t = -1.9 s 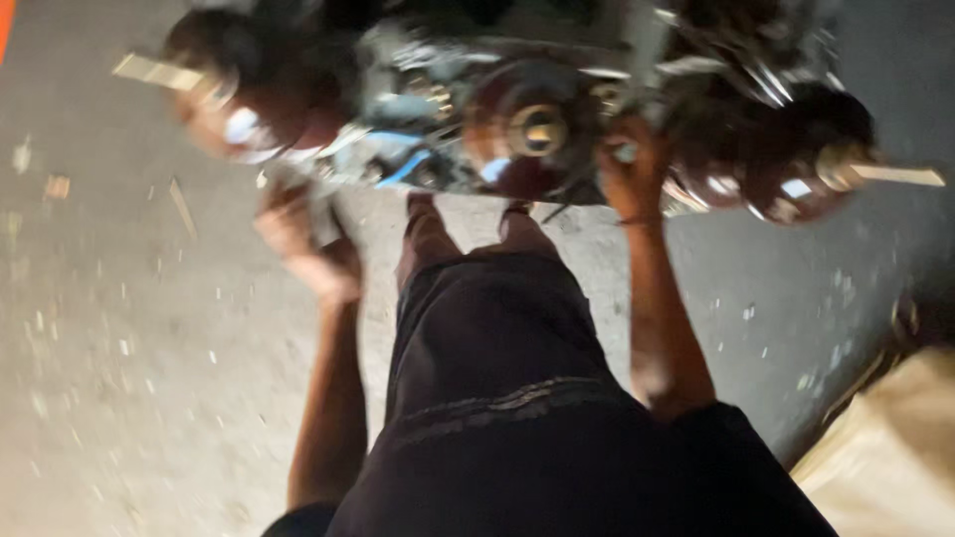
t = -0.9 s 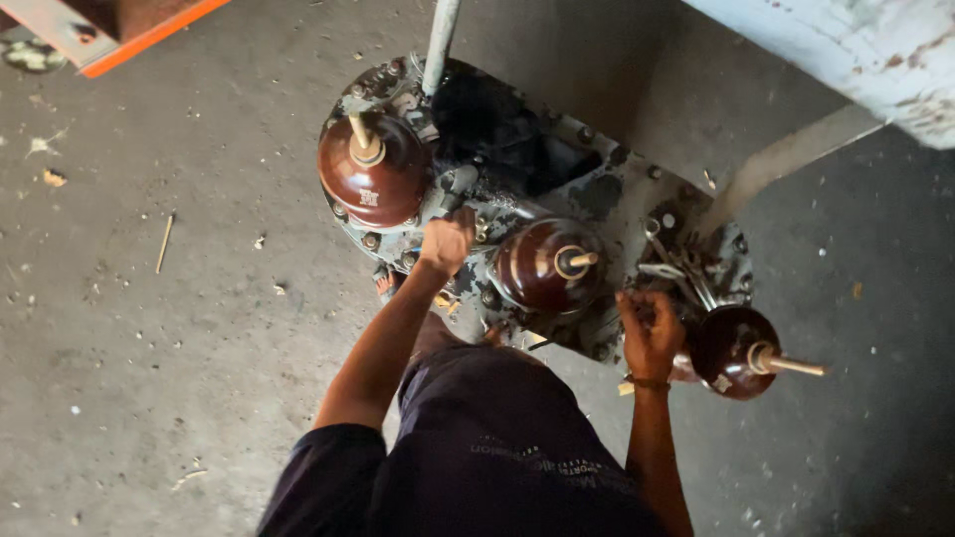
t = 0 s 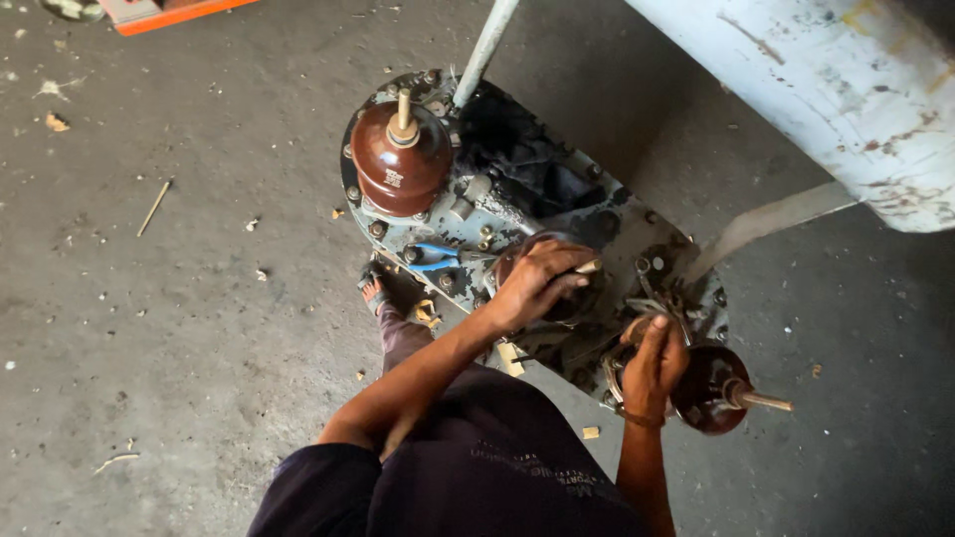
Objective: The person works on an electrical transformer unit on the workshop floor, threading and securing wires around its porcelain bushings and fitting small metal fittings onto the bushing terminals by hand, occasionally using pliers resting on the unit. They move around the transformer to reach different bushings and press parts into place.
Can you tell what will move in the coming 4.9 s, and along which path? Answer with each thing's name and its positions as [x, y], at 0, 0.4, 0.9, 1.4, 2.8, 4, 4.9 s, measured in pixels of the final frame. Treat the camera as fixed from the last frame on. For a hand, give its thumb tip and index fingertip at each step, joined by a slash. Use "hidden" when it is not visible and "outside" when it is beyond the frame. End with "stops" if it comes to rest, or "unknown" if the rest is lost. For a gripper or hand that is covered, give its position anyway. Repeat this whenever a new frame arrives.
left hand: [588, 285]/[594, 257] [591, 281]/[597, 261] [599, 257]/[600, 261] [576, 247]/[589, 230] [581, 287]/[580, 253] [506, 255]/[500, 238] [490, 367]/[499, 359]
right hand: [660, 316]/[637, 331] [614, 258]/[614, 260] [608, 231]/[615, 256] [604, 233]/[628, 235] [556, 236]/[565, 262] [635, 338]/[649, 352] [544, 335]/[563, 328]

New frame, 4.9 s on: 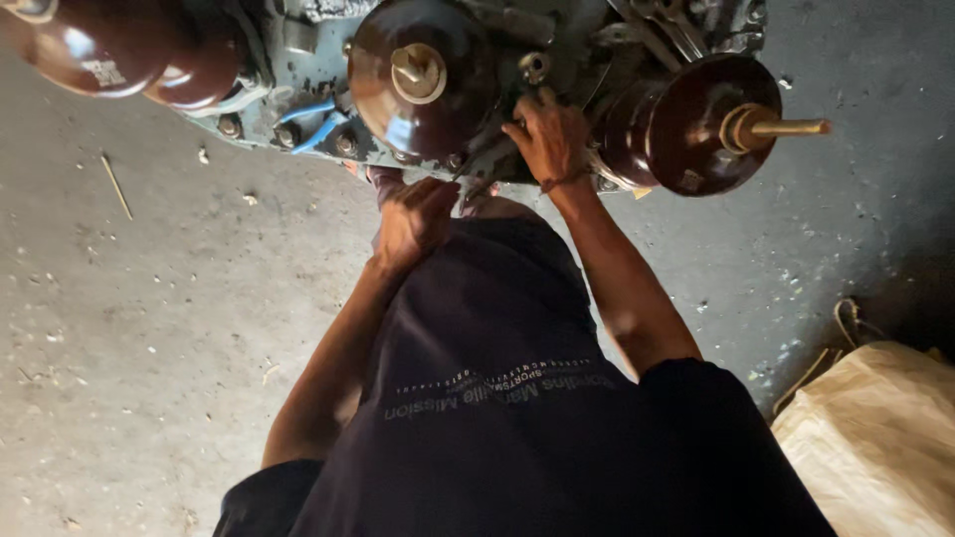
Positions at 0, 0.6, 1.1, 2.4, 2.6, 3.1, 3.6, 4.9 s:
brass bushing cap: hidden [710, 196] [804, 109] [760, 117] stops
brass bushing cap: [533, 67] [533, 67] [533, 67] [533, 67] [534, 62] [576, 67] [462, 49] [423, 57]
brass bushing cap: hidden hidden hidden [499, 169] [450, 186] [387, 172] [93, 87] hidden
left hand: [447, 201]/[451, 188] [696, 204]/[688, 189] [612, 43]/[609, 32] [510, 169]/[520, 143] [423, 166]/[462, 160] [336, 170]/[386, 139] [146, 120]/[45, 42] [260, 98]/[249, 84]
right hand: [499, 128]/[518, 106] [648, 213]/[734, 186] [760, 102]/[814, 105] [519, 67]/[553, 35] [514, 57]/[543, 11] [554, 70]/[579, 47] [464, 76]/[498, 31] [530, 125]/[558, 115]

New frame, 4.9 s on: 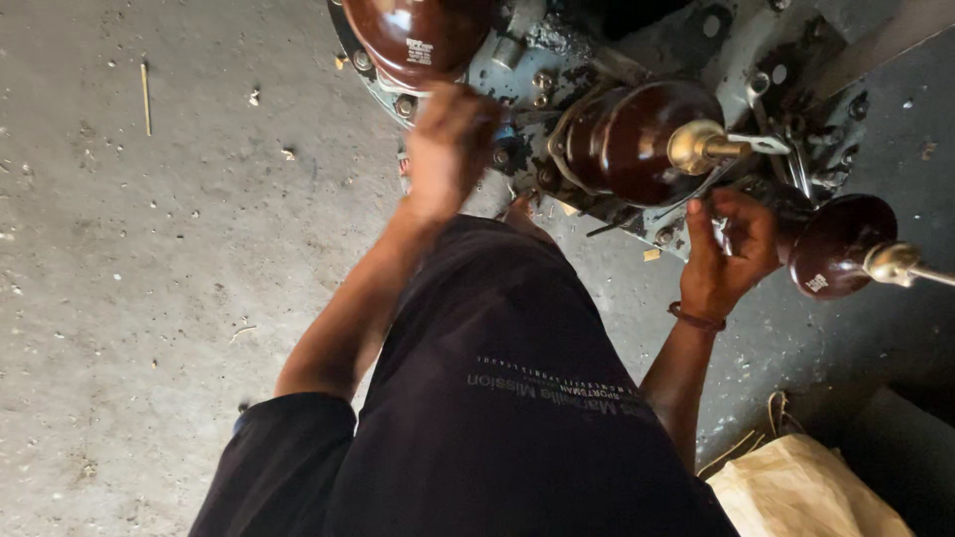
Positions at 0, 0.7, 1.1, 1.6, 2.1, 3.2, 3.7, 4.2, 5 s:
small brass nut: hidden hidden hidden hidden [516, 186] outside hidden hidden outside
left hand: [494, 112]/[496, 100] [549, 72]/[538, 82] [536, 90]/[539, 93] [556, 79]/[554, 93] [513, 187]/[519, 168] outside outside outside outside
right hand: [693, 204]/[723, 206] [714, 246]/[734, 249] [710, 245]/[730, 249] [661, 253]/[678, 253] [519, 204]/[529, 180] [484, 156]/[506, 138] stops

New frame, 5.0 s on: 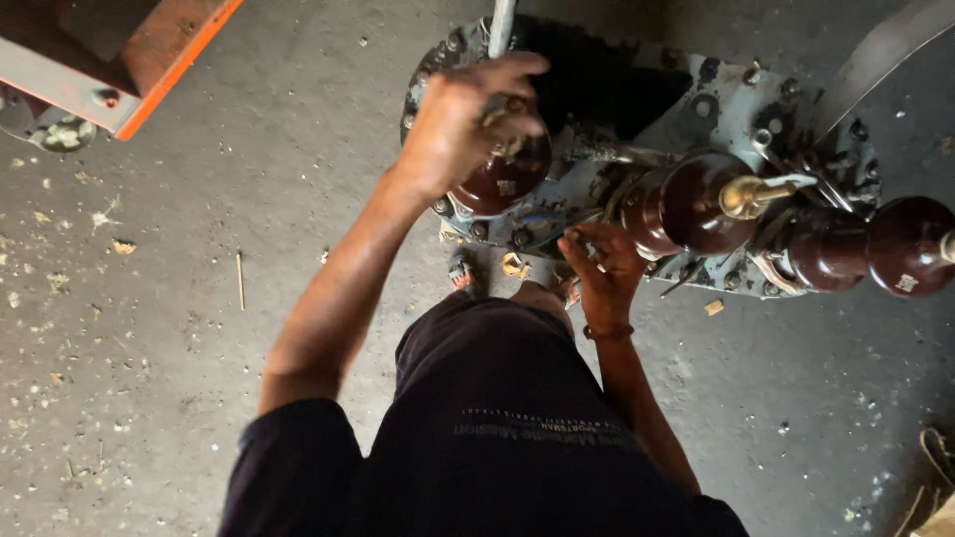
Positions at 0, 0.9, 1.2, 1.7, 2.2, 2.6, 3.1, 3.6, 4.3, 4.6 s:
small brass nut: hidden hidden hidden hidden hidden [613, 274] [756, 211] [750, 186] [767, 194] hidden
small brass nut: [573, 234] [589, 225] [589, 224] [596, 223] [587, 247] hidden hidden hidden [749, 191] [758, 204]
left hand: [520, 124]/[516, 74] [511, 128]/[507, 79] [502, 123]/[500, 67] [507, 120]/[507, 91] [506, 197]/[508, 191] [617, 266]/[626, 260] [743, 209]/[773, 181] [753, 191]/[748, 184] [776, 182]/[791, 146] [756, 202]/[759, 173]
right hand: [566, 246]/[584, 230] [582, 235]/[600, 220] [583, 233]/[600, 217] [590, 236]/[608, 220] [581, 257]/[602, 240] [635, 290]/[656, 277] [714, 209]/[737, 192] [717, 200]/[732, 178] [745, 204]/[762, 183] [752, 215]/[772, 197]

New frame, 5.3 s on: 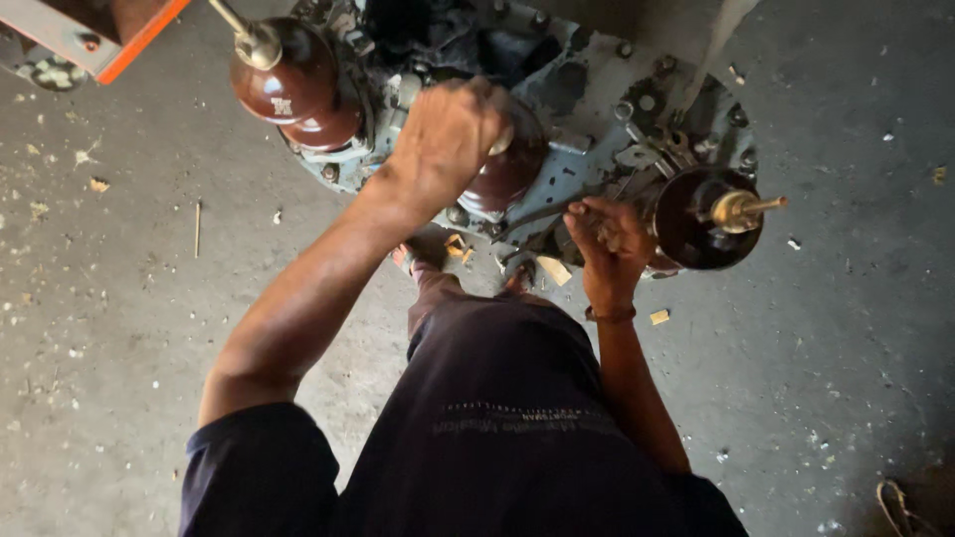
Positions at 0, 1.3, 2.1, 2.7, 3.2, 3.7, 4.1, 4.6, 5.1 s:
small brass nut: [576, 209] [638, 243] [619, 241] [651, 248] [683, 258] [766, 255] [774, 205] hidden hidden
left hand: [497, 130]/[493, 113] [478, 126]/[482, 117] [491, 141]/[508, 128] [491, 139]/[498, 132] [489, 124]/[493, 122] [499, 125]/[494, 117] [680, 216]/[694, 189] [758, 226]/[781, 208] [764, 229]/[788, 212]
right hand: [572, 224]/[590, 205] [632, 253]/[657, 239] [617, 254]/[640, 237] [642, 260]/[667, 245] [674, 265]/[703, 254] [753, 254]/[782, 251] [763, 207]/[792, 194] [785, 207]/[796, 208] [771, 203]/[782, 200]

